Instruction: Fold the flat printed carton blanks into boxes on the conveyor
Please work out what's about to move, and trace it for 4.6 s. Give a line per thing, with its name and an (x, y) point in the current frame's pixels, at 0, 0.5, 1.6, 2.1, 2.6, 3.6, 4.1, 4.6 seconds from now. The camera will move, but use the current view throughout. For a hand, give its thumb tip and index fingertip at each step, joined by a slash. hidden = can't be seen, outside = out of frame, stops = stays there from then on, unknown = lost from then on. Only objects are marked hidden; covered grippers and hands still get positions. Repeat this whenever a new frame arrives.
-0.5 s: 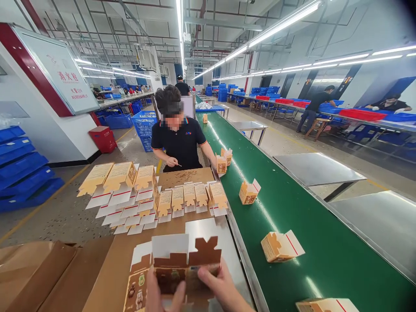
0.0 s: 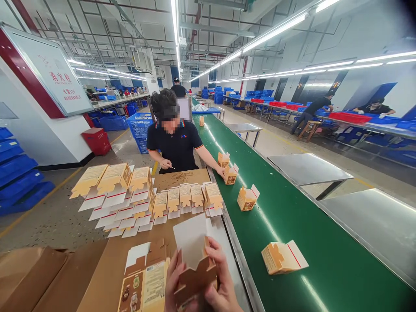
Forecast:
printed yellow-brown carton: (195, 269) (199, 268) hidden (195, 194) stops
printed yellow-brown carton: (144, 284) (144, 284) hidden (186, 264) (204, 279) (197, 260) (219, 219) (206, 194)
right hand: (211, 296)/(205, 259) (203, 276)/(203, 282) unknown

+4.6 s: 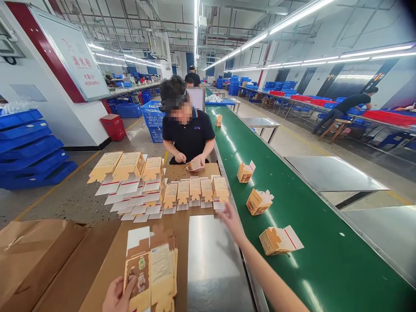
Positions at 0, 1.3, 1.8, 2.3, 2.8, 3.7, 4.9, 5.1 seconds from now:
printed yellow-brown carton: (150, 271) (206, 277) (198, 269) (186, 178) stops
printed yellow-brown carton: hidden (149, 281) (149, 281) (153, 278) (184, 280) (212, 265) (223, 193) (223, 193)
printed yellow-brown carton: hidden hidden hidden hidden (148, 279) (148, 279) (166, 267) (193, 274)
left hand: (138, 270)/(132, 275) (192, 288)/(197, 271) (169, 249)/(168, 240) (140, 279)/(130, 284) (177, 282)/(164, 260) (204, 276)/(209, 275) (158, 263)/(156, 259) (181, 261)/(171, 247)
right hand: (217, 210)/(223, 202) (212, 291)/(209, 280) (201, 272)/(205, 252) (203, 201)/(204, 200) (194, 263)/(191, 246) (217, 271)/(214, 278) (214, 234)/(217, 220) (202, 264)/(197, 254)

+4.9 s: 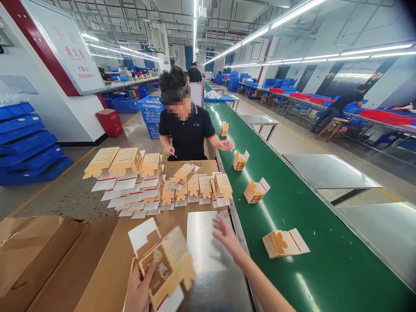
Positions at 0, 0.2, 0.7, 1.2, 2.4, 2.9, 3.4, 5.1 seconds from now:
printed yellow-brown carton: (184, 174) (184, 174) (184, 174) (184, 174) (184, 174) (184, 174) (184, 174) (168, 181)
printed yellow-brown carton: (164, 263) (192, 270) (212, 288) (210, 279) (248, 184) (248, 184) (248, 184) hidden
printed yellow-brown carton: hidden (148, 283) (148, 283) (148, 283) hidden (227, 269) (216, 265) (219, 218)
left hand: (156, 259)/(154, 256) (179, 257)/(169, 244) (202, 297)/(199, 275) (197, 278)/(203, 293) unknown
right hand: (212, 230)/(215, 216) (200, 260)/(195, 250) (227, 282)/(210, 249) (213, 275)/(215, 293) (211, 230)/(210, 226) (233, 286)/(216, 237) (222, 273)/(218, 262) (224, 218)/(222, 221)

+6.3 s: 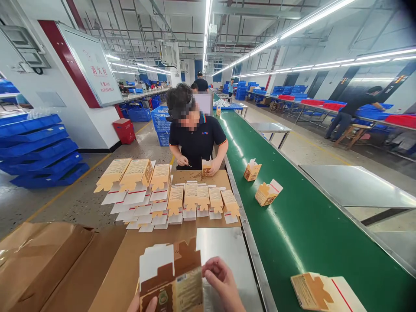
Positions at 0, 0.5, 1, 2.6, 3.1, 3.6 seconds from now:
printed yellow-brown carton: (172, 284) (218, 298) (231, 310) (231, 199) (235, 203) (235, 203)
printed yellow-brown carton: hidden outside outside hidden (223, 298) (228, 306)
right hand: (203, 283)/(201, 271) outside/(239, 287) outside/(237, 305) (231, 204)/(232, 202) (243, 303)/(226, 266) outside

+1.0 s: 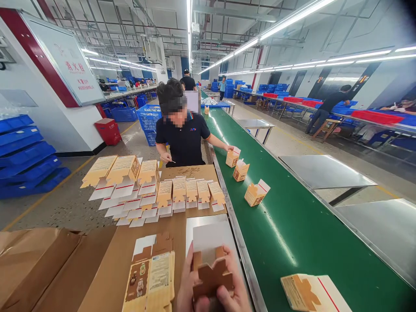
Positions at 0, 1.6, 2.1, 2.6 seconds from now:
printed yellow-brown carton: (211, 270) (215, 188) stops
printed yellow-brown carton: (150, 276) hidden (204, 262) (206, 264)
right hand: (223, 288)/(211, 261) (215, 193)/(217, 191) (217, 260)/(208, 240) (216, 281)/(213, 273)

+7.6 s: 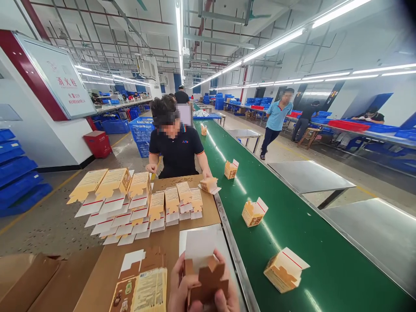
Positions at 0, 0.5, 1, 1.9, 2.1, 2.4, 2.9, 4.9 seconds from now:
printed yellow-brown carton: (205, 277) (200, 272) (216, 231) (206, 209) (206, 209) (206, 209) (206, 209) hidden
printed yellow-brown carton: (140, 289) (140, 289) (141, 287) (188, 276) (204, 297) (194, 286) (200, 281) (201, 197)
printed yellow-brown carton: hidden hidden hidden (140, 298) (140, 298) (140, 298) (140, 298) (200, 286)
left hand: (196, 294)/(197, 266) (190, 280)/(198, 294) (142, 280)/(124, 286) outside/(178, 265) outside/(193, 274) (190, 307)/(195, 291) (194, 293)/(201, 309) unknown
right hand: (220, 294)/(205, 254) (208, 283)/(203, 286) (218, 220)/(217, 223) (208, 283)/(199, 257) (224, 297)/(214, 255) (215, 307)/(209, 283) (212, 291)/(207, 308) (212, 304)/(202, 281)

